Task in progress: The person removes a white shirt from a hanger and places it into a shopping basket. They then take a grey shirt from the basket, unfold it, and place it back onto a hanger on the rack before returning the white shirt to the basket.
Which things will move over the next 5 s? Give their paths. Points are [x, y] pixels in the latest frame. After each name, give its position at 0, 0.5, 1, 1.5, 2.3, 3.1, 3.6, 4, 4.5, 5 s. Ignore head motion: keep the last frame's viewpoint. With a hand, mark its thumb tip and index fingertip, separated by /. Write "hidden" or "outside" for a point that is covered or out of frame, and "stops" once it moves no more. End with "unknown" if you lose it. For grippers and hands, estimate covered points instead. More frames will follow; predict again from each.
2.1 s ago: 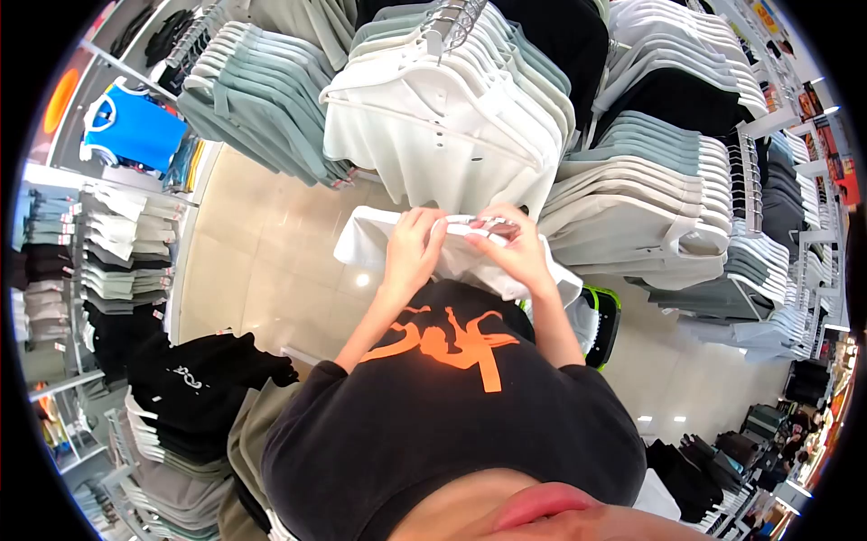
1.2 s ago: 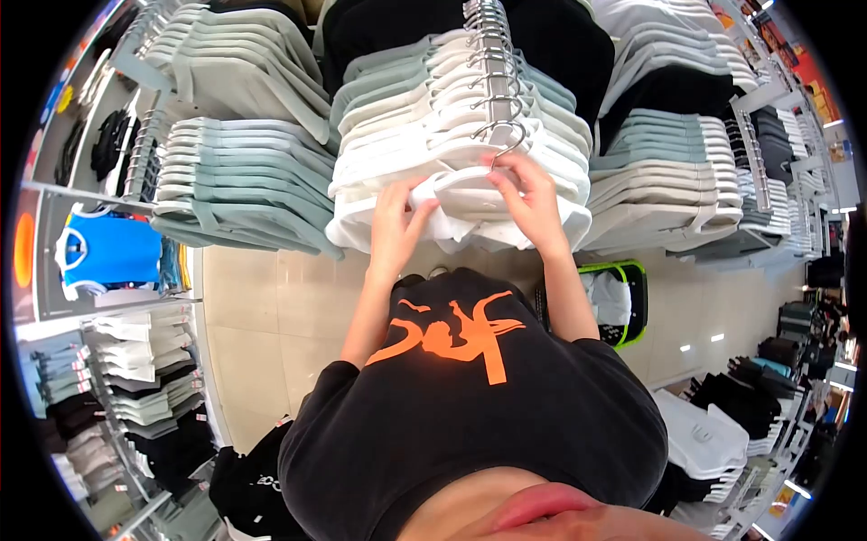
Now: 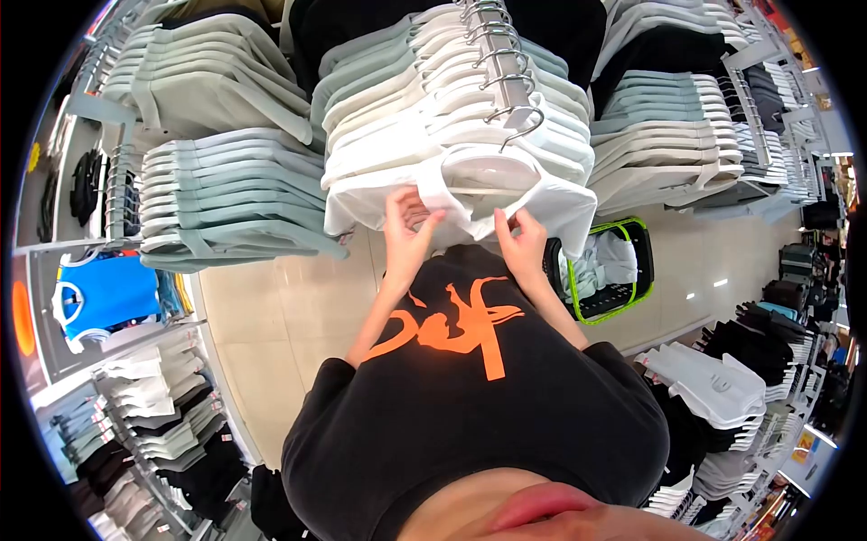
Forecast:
white polo shirt on hanger: [463, 203] [461, 192] [467, 191] [466, 193] [464, 190] [471, 192] [476, 195] stops
left hand: [442, 212]/[423, 190] [452, 212]/[449, 205] [463, 213]/[461, 208] [480, 205]/[471, 196] [459, 209]/[459, 202] [460, 221]/[464, 211] [472, 225]/[475, 214] [483, 229]/[485, 223] [492, 237]/[491, 228] [492, 233]/[489, 224]
right hand: [496, 213]/[505, 221] [467, 211]/[472, 210] [491, 204]/[485, 209] [484, 218]/[487, 212] [472, 228]/[476, 222] [482, 214]/[485, 201] [494, 230]/[494, 213] [499, 236]/[499, 220] [500, 230]/[501, 220] [502, 229]/[502, 225]

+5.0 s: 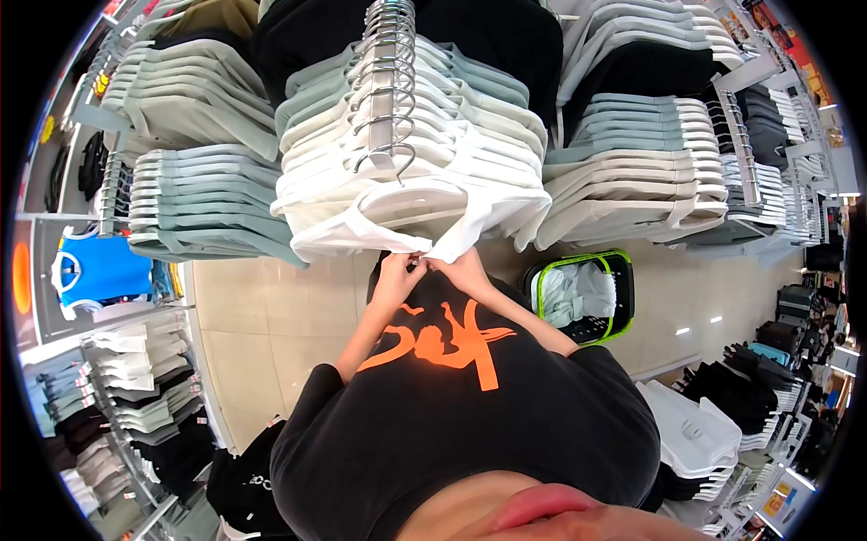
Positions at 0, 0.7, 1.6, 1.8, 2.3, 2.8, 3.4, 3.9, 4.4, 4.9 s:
left hand: [424, 261]/[422, 252] [419, 252]/[419, 246] [417, 256]/[424, 244] [405, 243]/[403, 242] [431, 242]/[421, 239] [429, 241]/[424, 236] [430, 253]/[425, 249] [422, 266]/[417, 262] [407, 264]/[406, 262] [410, 261]/[407, 256]
right hand: [432, 258]/[434, 254] [438, 262]/[436, 243] [445, 247]/[442, 243] [449, 250]/[447, 244] [440, 248]/[436, 239] [441, 245]/[438, 238] [442, 257]/[439, 249] [435, 264]/[428, 258] [427, 267]/[427, 258] [430, 256]/[430, 248]

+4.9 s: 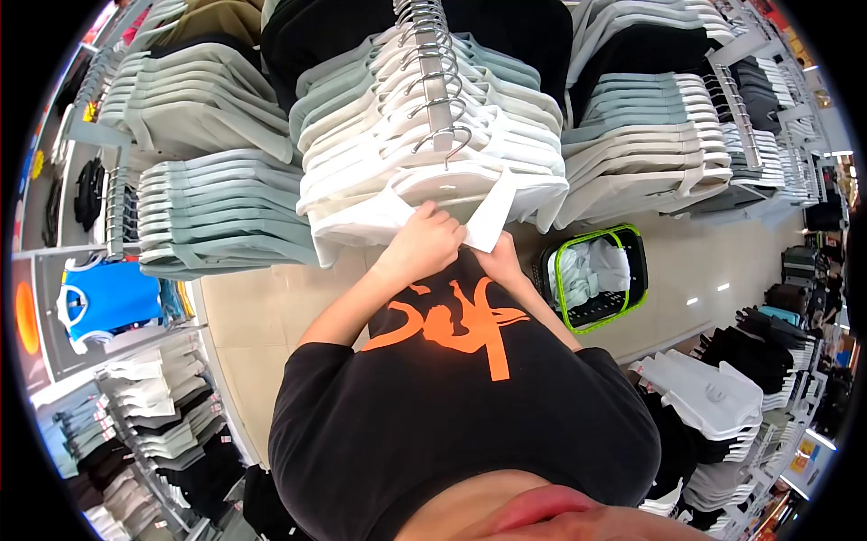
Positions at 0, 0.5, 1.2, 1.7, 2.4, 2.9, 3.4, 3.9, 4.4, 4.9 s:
white polo shirt on hanger: [439, 207] [435, 213] [439, 215] [532, 222] [554, 204] [458, 201] stops
white plastic hanger: hidden [422, 162] [408, 161] [378, 188] [395, 219] [405, 208] [473, 184] [454, 169] stops
left hand: [453, 246]/[450, 241] [415, 234]/[419, 226] [392, 179]/[392, 152] [395, 181]/[415, 151] [392, 212]/[417, 188] [410, 205]/[426, 179] [363, 230]/[362, 210] [374, 277]/[372, 275] [449, 310]/[445, 304] [547, 331]/[548, 331]
right hand: [467, 241]/[466, 233] [498, 219]/[509, 203] [478, 203]/[471, 178] [598, 199]/[590, 162] [557, 161]/[546, 132] [487, 166]/[476, 140] [502, 228]/[516, 207] [500, 343]/[503, 341] [535, 392]/[536, 386] [536, 402]/[535, 398]

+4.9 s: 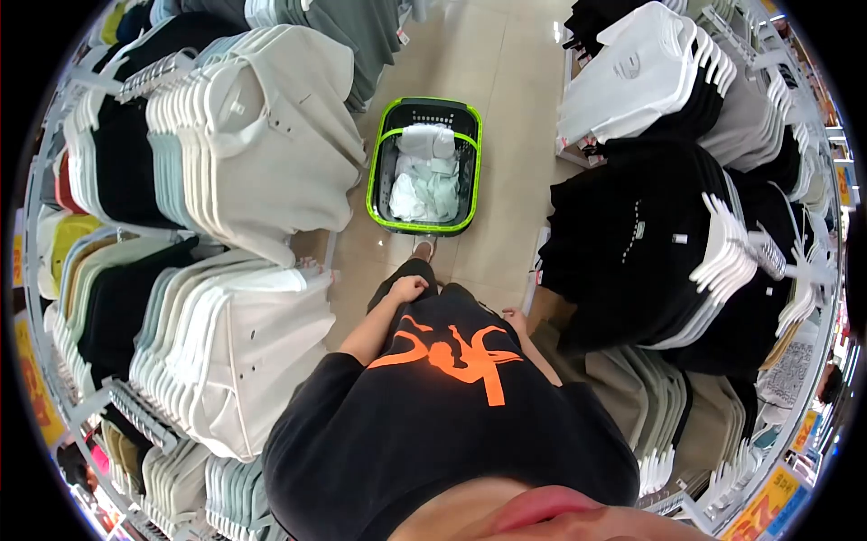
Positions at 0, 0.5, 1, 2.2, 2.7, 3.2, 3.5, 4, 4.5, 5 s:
light grey printed T-shirt: [428, 142] [428, 142] [433, 139] [505, 138] [520, 232] [505, 202] [460, 216] [438, 185] [494, 180] [561, 141]
left hand: [421, 284]/[425, 280] [393, 191]/[394, 191] [422, 140]/[416, 138] [535, 197]/[523, 187] [523, 229]/[513, 221] [462, 249]/[472, 254] [433, 290]/[430, 299] [468, 209]/[455, 197] [449, 185]/[439, 166] [522, 195]/[507, 156]
right hand: [506, 314]/[503, 311] [485, 203]/[483, 198] [471, 174]/[468, 173] [510, 134]/[493, 109] [540, 247]/[521, 225] [512, 194]/[509, 170] [494, 130]/[501, 132] [490, 187]/[441, 179] [547, 133]/[531, 140] [642, 46]/[612, 33]

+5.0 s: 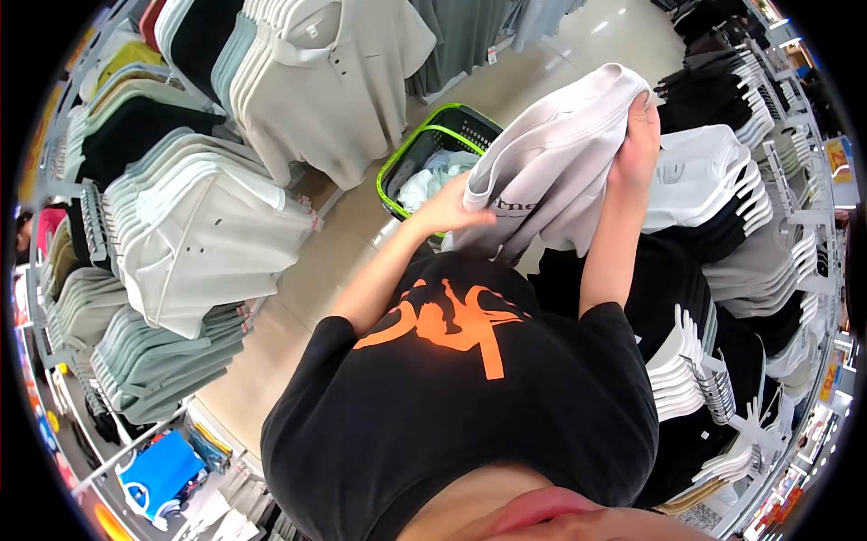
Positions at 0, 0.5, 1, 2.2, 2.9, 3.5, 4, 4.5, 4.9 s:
light grey printed T-shirt: [549, 176] [500, 149] [467, 179] [656, 123] [661, 56] [661, 14] outside outside outside
left hand: [488, 206]/[493, 169] [410, 99]/[411, 94] [455, 208]/[453, 204] [632, 126]/[624, 127] [634, 52]/[628, 51] [649, 5]/[648, 5] outside outside outside
right hand: [645, 95]/[618, 75] [629, 106]/[621, 106] [493, 197]/[491, 201] [693, 122]/[688, 124] [690, 58]/[685, 57] [679, 28]/[673, 17] [657, 4]/[654, 1] outside outside

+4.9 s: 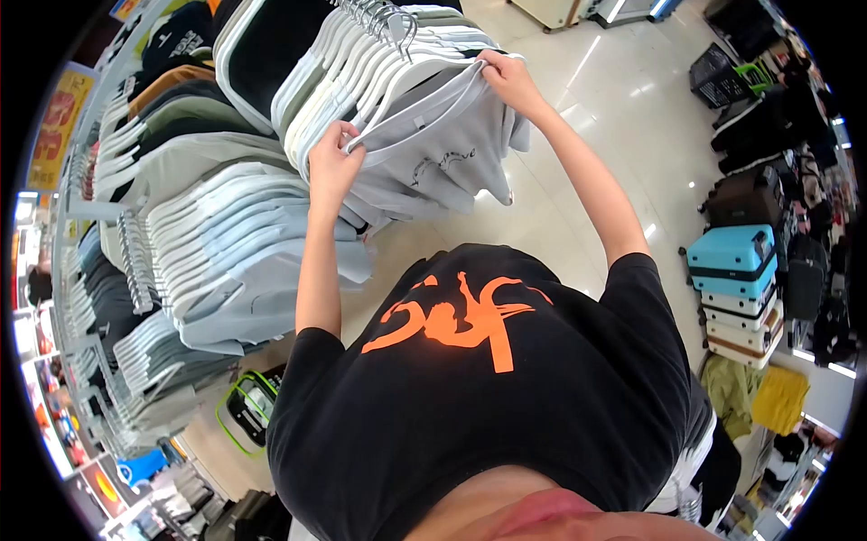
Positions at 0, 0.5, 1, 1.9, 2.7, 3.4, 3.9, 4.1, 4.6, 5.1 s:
light grey printed T-shirt: [433, 156] [454, 219] [449, 253] [455, 202] [391, 181] [395, 170] [371, 155] [373, 154] [400, 145] [413, 143]
white plastic hanger: [413, 81] [413, 81] [413, 81] [413, 81] [434, 131] [431, 125] [428, 114] stops
left hand: [357, 145]/[353, 137] [376, 228]/[378, 222] [379, 250]/[378, 241] [406, 227]/[416, 226] [346, 198]/[353, 199] [333, 189]/[331, 193] [399, 71]/[384, 75] [409, 71]/[395, 69] [434, 56]/[416, 62] [438, 61]/[418, 65]
right hand: [487, 68]/[478, 63] [527, 250]/[489, 249] [512, 256]/[499, 241] [501, 161]/[504, 161] [411, 131]/[414, 128] [413, 131]/[418, 130] [405, 136]/[407, 133] [406, 146]/[409, 141] [429, 155]/[429, 145] [521, 112]/[517, 104]

